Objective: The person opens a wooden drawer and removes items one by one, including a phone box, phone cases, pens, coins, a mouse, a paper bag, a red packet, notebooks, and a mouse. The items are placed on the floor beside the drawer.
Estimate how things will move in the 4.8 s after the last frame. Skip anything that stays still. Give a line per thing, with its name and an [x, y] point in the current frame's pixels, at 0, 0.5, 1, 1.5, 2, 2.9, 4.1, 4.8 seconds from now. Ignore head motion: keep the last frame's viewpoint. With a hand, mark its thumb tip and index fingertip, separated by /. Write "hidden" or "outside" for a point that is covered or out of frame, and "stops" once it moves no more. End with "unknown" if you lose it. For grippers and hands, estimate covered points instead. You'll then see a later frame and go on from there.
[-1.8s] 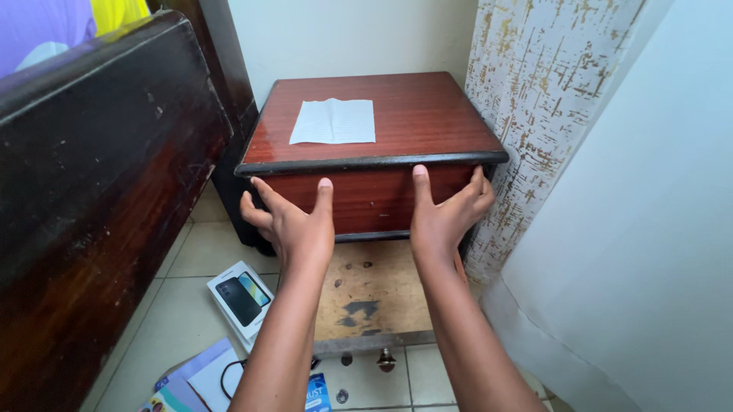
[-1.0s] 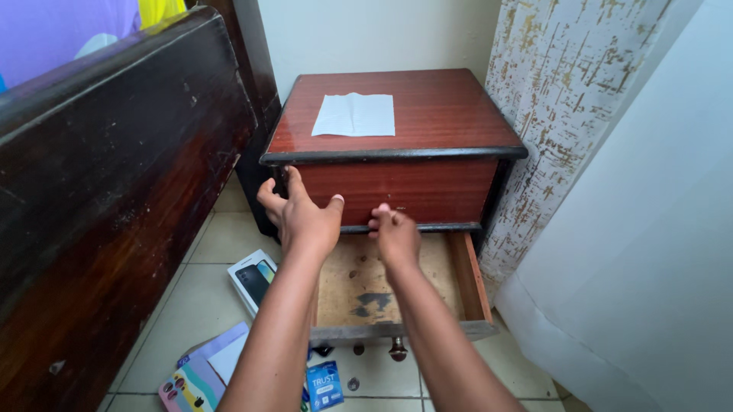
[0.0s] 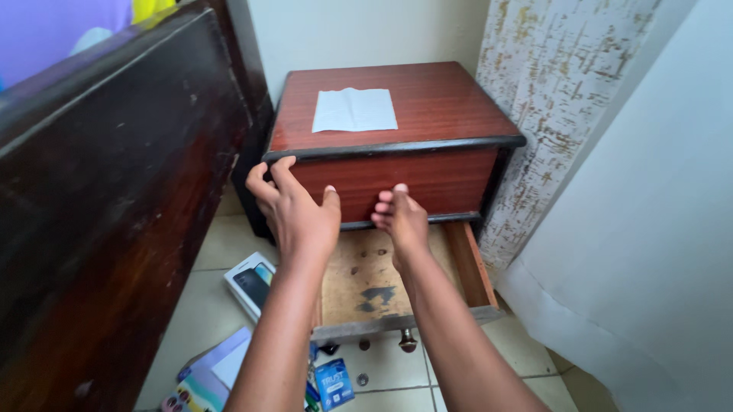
white and gold patterned curtain: [552, 114] [552, 114] [565, 167] [492, 176] [543, 122] [488, 154] stops
left hand: [331, 190]/[287, 157] [408, 196]/[363, 155] [426, 204]/[376, 154] [403, 204]/[398, 162] [365, 190]/[358, 163] [364, 194]/[359, 165] [356, 194]/[354, 146] [361, 195]/[353, 148]
right hand: [406, 191]/[387, 203] [512, 204]/[585, 207] [526, 201]/[576, 203] [425, 223]/[431, 223] [545, 135]/[547, 133] [404, 194]/[405, 200] [403, 187]/[407, 201] [407, 189]/[409, 190]

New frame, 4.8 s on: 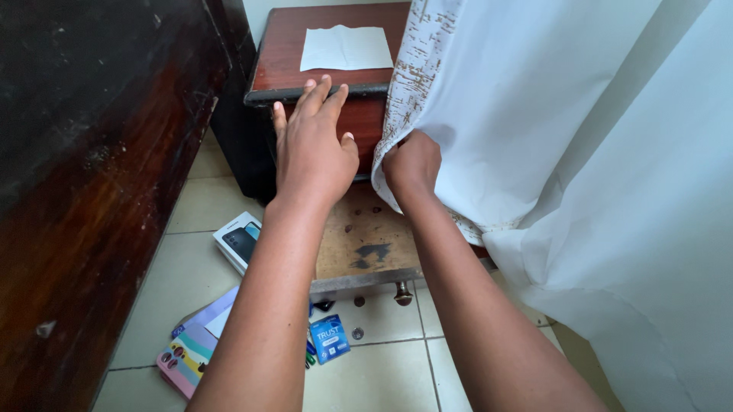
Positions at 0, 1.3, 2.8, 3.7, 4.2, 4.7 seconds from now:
white and gold patterned curtain: [481, 103] [478, 94] [548, 112] stops
left hand: [344, 139]/[337, 86] [341, 121]/[334, 77] [331, 150]/[265, 119] [345, 144]/[332, 80] [345, 146]/[336, 85] [349, 145]/[338, 84]
right hand: [394, 141]/[396, 142] [400, 153]/[405, 151] [441, 98]/[497, 99] [385, 137]/[376, 155] stops

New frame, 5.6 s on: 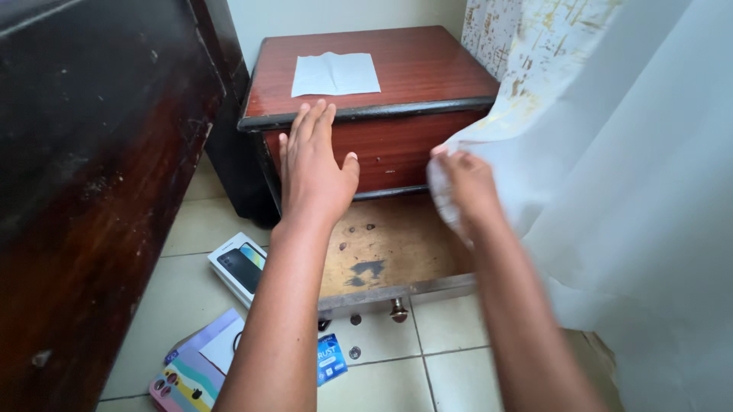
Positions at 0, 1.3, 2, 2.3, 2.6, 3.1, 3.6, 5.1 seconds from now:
white and gold patterned curtain: [544, 97] [450, 129] [451, 126] [451, 134] [451, 139] [444, 148] [442, 142] [539, 57]
left hand: [350, 156]/[326, 105] [347, 162]/[327, 107] [348, 164]/[327, 108] [346, 164]/[327, 107] [347, 164]/[329, 107] [344, 154]/[329, 107] [344, 154]/[327, 107] [326, 150]/[264, 167]
right hand: [444, 155]/[439, 160] [381, 156]/[394, 165] [378, 154]/[387, 166] [379, 157]/[388, 169] [380, 157]/[393, 172] [379, 159]/[393, 174] [378, 159]/[391, 172] [453, 183]/[469, 152]

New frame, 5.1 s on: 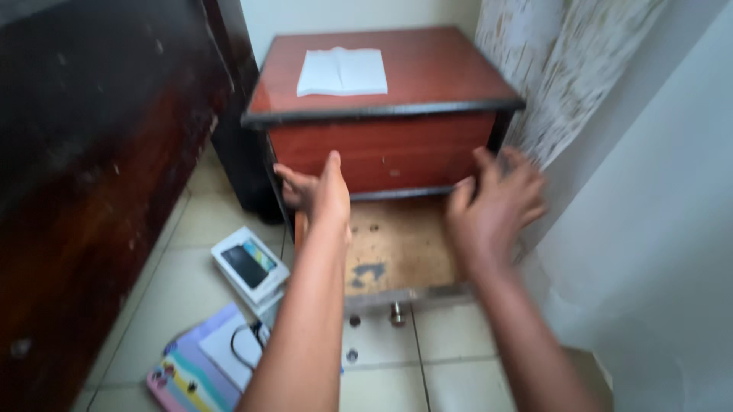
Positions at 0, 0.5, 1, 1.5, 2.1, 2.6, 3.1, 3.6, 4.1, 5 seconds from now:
wooden drawer with metal knob: [387, 254] [387, 254] [387, 254] [387, 254] [387, 254] [387, 254] [423, 337] [424, 334] [422, 327] [422, 327]
left hand: [335, 155]/[272, 170] [337, 162]/[271, 168] [314, 174]/[275, 173] [335, 131]/[282, 77] [358, 187]/[326, 106] [357, 190]/[325, 112] [362, 174]/[320, 115] [360, 162]/[319, 110] [428, 129]/[419, 64] [421, 129]/[400, 90]
right hand: [465, 192]/[483, 161] [455, 154]/[508, 118] [423, 173]/[463, 155] [424, 212]/[394, 222] [370, 212]/[364, 222] [376, 308]/[353, 306] [444, 406]/[414, 368] [429, 403]/[403, 387] [393, 318]/[381, 307] [387, 141]/[395, 119]

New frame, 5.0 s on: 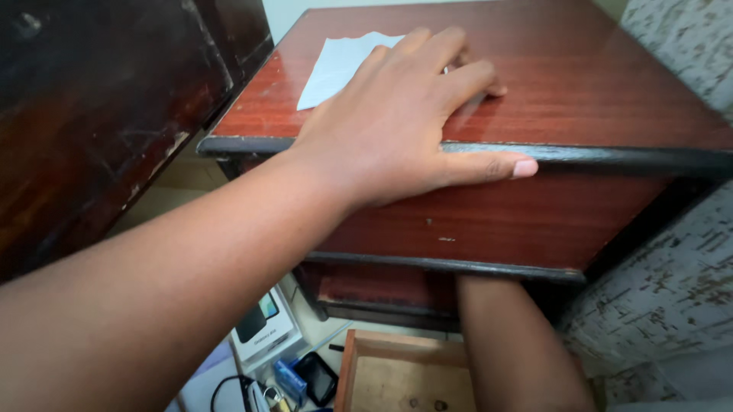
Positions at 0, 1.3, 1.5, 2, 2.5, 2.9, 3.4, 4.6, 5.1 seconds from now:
wooden drawer with metal knob: [418, 378] [418, 378] [418, 378] [418, 378] [418, 378] outside outside [426, 367] outside
wooden drawer without knob: [441, 223] [441, 223] [441, 223] [420, 228] [423, 256] [422, 255] [422, 249] stops
left hand: [521, 178]/[484, 93] [497, 262]/[463, 158] [406, 300]/[395, 200] [352, 261]/[332, 191] [343, 284]/[340, 228] [342, 298]/[334, 208] outside/[448, 370] [380, 362]/[382, 328] outside/[424, 346]
right hand: [453, 165]/[469, 129] outside/[485, 394] outside/[499, 394] [382, 316]/[417, 208] outside outside outside [431, 391]/[445, 357] outside

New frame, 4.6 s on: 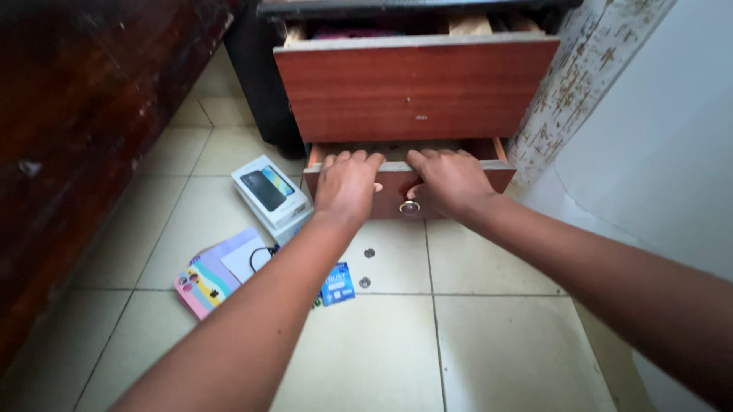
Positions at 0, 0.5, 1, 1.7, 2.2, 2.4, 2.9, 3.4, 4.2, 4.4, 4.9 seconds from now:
wooden drawer with metal knob: [408, 181] [405, 205] stops
wooden drawer without knob: [412, 86] [412, 86] [408, 70] [408, 125] [410, 126] [412, 135] stops
brown paper bag: [470, 25] [470, 25] [470, 25] [470, 25] [470, 25] [470, 25] [462, 51] [496, 15] [345, 9] [362, 18] [373, 25]
red packet: hidden hidden hidden [438, 74] [438, 74] [438, 74] [438, 74] [438, 74] [438, 74] [459, 90] [507, 53]
left hand: [376, 188]/[377, 163] [421, 122]/[416, 95] [365, 93]/[358, 31] [353, 155]/[362, 116] [353, 176]/[359, 134] [373, 123]/[357, 87] [395, 125]/[365, 65] outside outside outside outside
right hand: [411, 196]/[419, 173] [424, 134]/[429, 124] [418, 99]/[446, 25] [444, 153]/[454, 109] [438, 169]/[442, 125] [478, 40]/[488, 58] [441, 110]/[476, 45] [491, 42]/outside [440, 102]/[496, 71] [410, 128]/[458, 118] [482, 64]/[518, 6]

